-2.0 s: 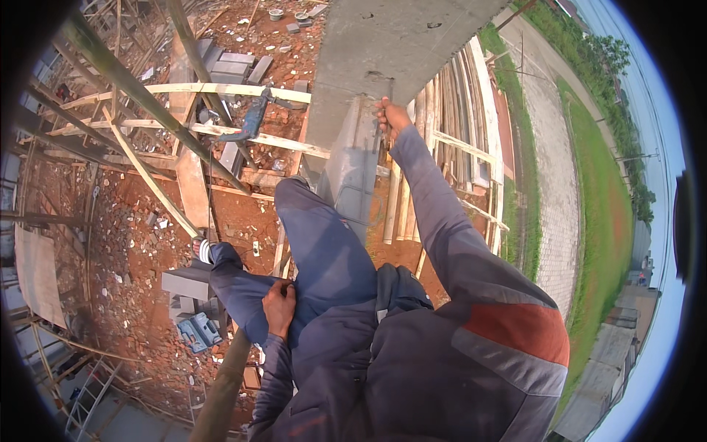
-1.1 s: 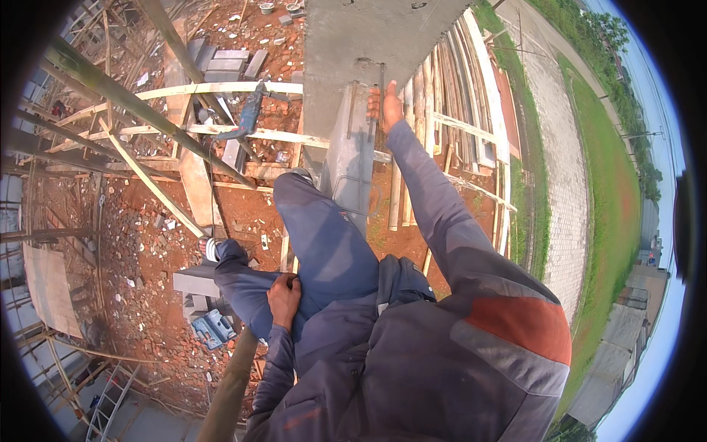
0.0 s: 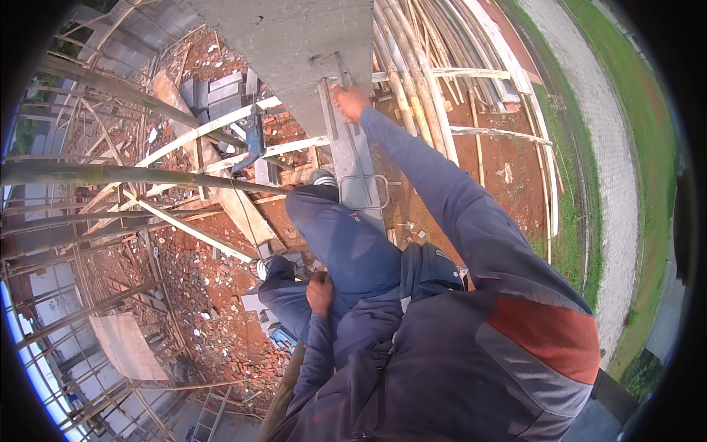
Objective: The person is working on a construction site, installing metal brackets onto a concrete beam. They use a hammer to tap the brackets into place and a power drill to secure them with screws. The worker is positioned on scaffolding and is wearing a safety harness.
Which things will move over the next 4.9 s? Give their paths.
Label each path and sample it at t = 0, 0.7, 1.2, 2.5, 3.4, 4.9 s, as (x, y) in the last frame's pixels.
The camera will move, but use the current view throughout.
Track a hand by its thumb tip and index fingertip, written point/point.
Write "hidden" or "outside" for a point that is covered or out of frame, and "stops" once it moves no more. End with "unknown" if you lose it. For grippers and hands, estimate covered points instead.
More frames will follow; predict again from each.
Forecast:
rectangular steel rebar stirrup: (363, 192) (363, 192) (363, 192) (365, 186) (352, 157) (318, 143)
short straight steel rod: hidden hidden hidden (318, 243) (304, 179) (333, 101)
left hand: (328, 277)/(326, 275) (327, 264)/(328, 262) (329, 259)/(331, 259) (318, 238)/(315, 236) (319, 199)/(324, 192) (341, 127)/(340, 125)
right hand: (330, 88)/(335, 102) (355, 74)/(361, 86) (358, 78)/(360, 86) (397, 168)/(399, 162) (385, 127)/(382, 119) (346, 111)/(342, 107)

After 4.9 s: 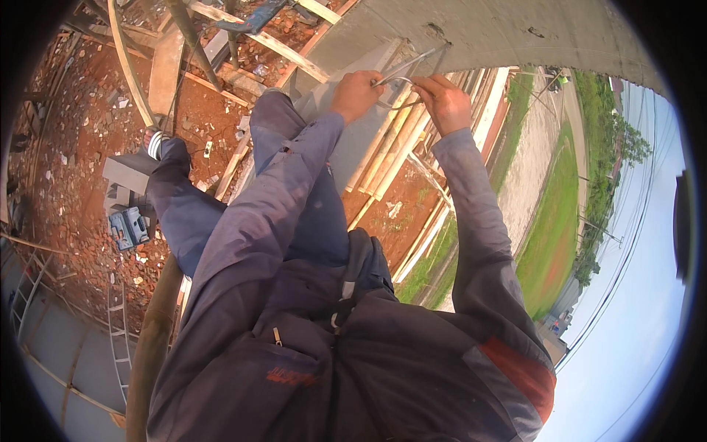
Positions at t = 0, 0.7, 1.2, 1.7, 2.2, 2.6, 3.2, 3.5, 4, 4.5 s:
rectangular steel rebar stirrup: (400, 93) (398, 96) (392, 94) (389, 93) (390, 92) (389, 87) (397, 77) (397, 82) (409, 71) (411, 66)
short straight steel rod: (402, 66) (404, 75) (399, 74) (399, 73) (394, 73) (399, 63) (406, 54) (389, 44) (396, 32) (394, 34)
left hand: (385, 88)/(381, 85) (382, 90)/(378, 82) (379, 88)/(375, 80) (376, 86)/(370, 77) (369, 87)/(365, 78) (378, 77)/(372, 69) (385, 66)/(379, 61) (368, 67)/(366, 62) (405, 63)/(393, 60) (400, 64)/(392, 64)
right hand: (416, 89)/(416, 81) (421, 104)/(415, 101) (410, 84)/(393, 89) (394, 81)/(390, 72) (368, 81)/(363, 75) (395, 89)/(393, 75) (403, 96)/(404, 95) (411, 93)/(411, 89) (439, 76)/(412, 79) (438, 73)/(409, 75)

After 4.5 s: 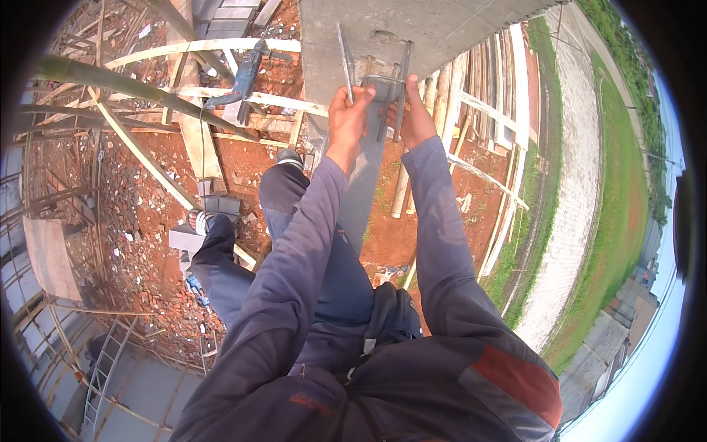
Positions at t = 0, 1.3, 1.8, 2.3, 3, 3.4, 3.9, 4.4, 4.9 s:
rectangular steel rebar stirrup: (383, 88) (383, 88) (383, 88) (385, 84) (384, 84) (386, 71) (386, 62) (390, 60) (393, 57)
short straight steel rod: (346, 63) (341, 92) (338, 96) (337, 64) (337, 72) (340, 74) (339, 73) (338, 76) (289, 110)
left hand: (368, 93)/(361, 96) (355, 123)/(353, 128) (357, 118)/(356, 123) (357, 93)/(355, 94) (360, 103)/(358, 86) (363, 101)/(360, 80) (362, 92)/(356, 71) (363, 93)/(354, 69) (317, 138)/(320, 111)
right hand: (415, 82)/(394, 91) (379, 123)/(374, 124) (380, 116)/(379, 119) (416, 76)/(412, 87) (417, 78)/(392, 92) (420, 64)/(395, 81) (421, 52)/(396, 74) (419, 48)/(402, 62) (428, 92)/(414, 99)

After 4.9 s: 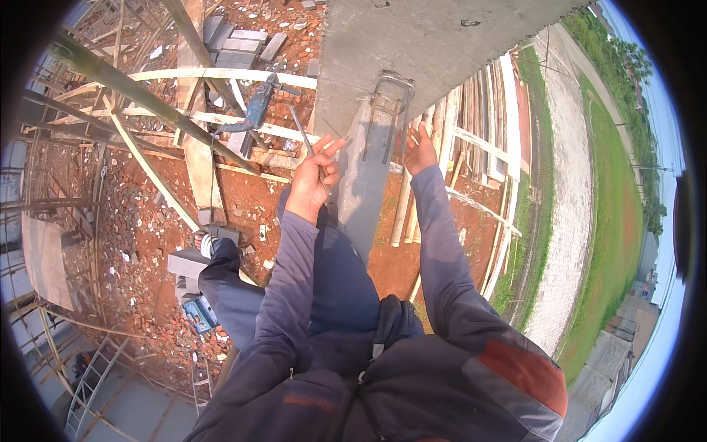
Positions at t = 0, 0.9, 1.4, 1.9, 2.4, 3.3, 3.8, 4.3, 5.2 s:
short straight steel rod: (304, 137) (245, 260) (247, 254) (366, 132) (376, 100) (372, 105) (364, 105) (361, 107) hidden
left hand: (328, 162)/(330, 139) (265, 277)/(262, 261) (267, 273)/(265, 258) (357, 157)/(355, 159) (371, 119)/(374, 124) (367, 122)/(364, 123) (361, 121)/(356, 117) (361, 118)/(357, 119) (250, 261)/(252, 260)
right hand: (423, 123)/(410, 131) (400, 79)/(410, 79) (405, 77)/(409, 80) (399, 81)/(407, 85) (399, 85)/(401, 90) (397, 90)/(401, 99) (388, 95)/(402, 108) (387, 197)/(383, 194) (262, 296)/(250, 279)

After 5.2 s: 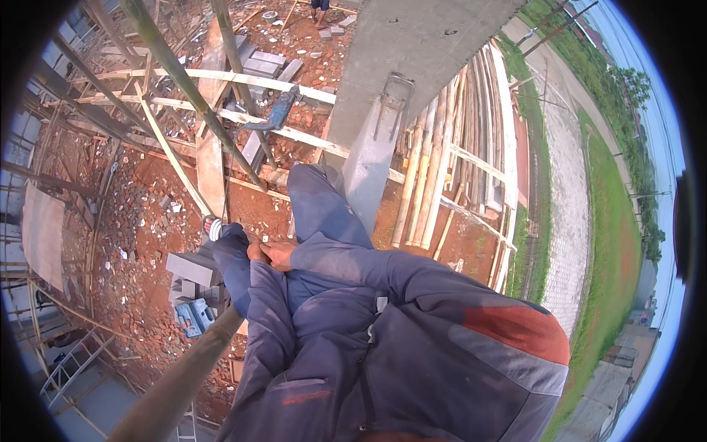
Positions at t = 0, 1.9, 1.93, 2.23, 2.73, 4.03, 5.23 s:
rectangular steel rebar stirrup: (398, 92) (392, 96) (396, 98) (397, 96) (399, 99) (395, 118) (349, 174)
short straight steel rod: hidden hidden hidden hidden (314, 112) (379, 104) (308, 155)
left hand: (263, 241)/(265, 242) (285, 258)/(283, 258) (289, 259)/(287, 258) (288, 247)/(283, 250) (324, 139)/(328, 130) (374, 130)/(386, 107) (336, 169)/(340, 161)
right hand: (273, 264)/(264, 248) (408, 92)/(404, 86) (413, 95)/(408, 89) (410, 89)/(405, 84) (413, 96)/(412, 89) (413, 123)/(412, 116) (388, 142)/(397, 150)

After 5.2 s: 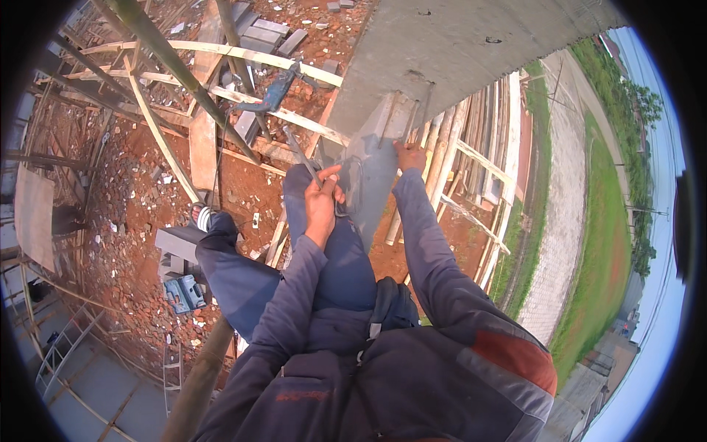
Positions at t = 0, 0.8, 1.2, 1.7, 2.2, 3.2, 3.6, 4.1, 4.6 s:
rectangular steel rebar stirrup: (348, 186) (349, 192) (353, 192) (374, 182) (368, 184) (282, 245) (272, 257) hidden hidden
short straight steel rod: (303, 157) (312, 158) (329, 154) hidden hidden (239, 208) (236, 241) (250, 255) (248, 243)
left hand: (333, 176)/(338, 167) (340, 181)/(346, 173) (352, 173)/(358, 166) (371, 179)/(373, 176) (364, 185)/(366, 179) (263, 217)/(272, 213) (254, 255)/(255, 248) (261, 259)/(260, 257) (257, 257)/(258, 251)
right hand: (393, 141)/(402, 150) (410, 125)/(402, 132) (422, 122)/(414, 128) (410, 131)/(410, 141) (411, 129)/(411, 135) (353, 188)/(357, 173) (353, 195)/(352, 182) stops

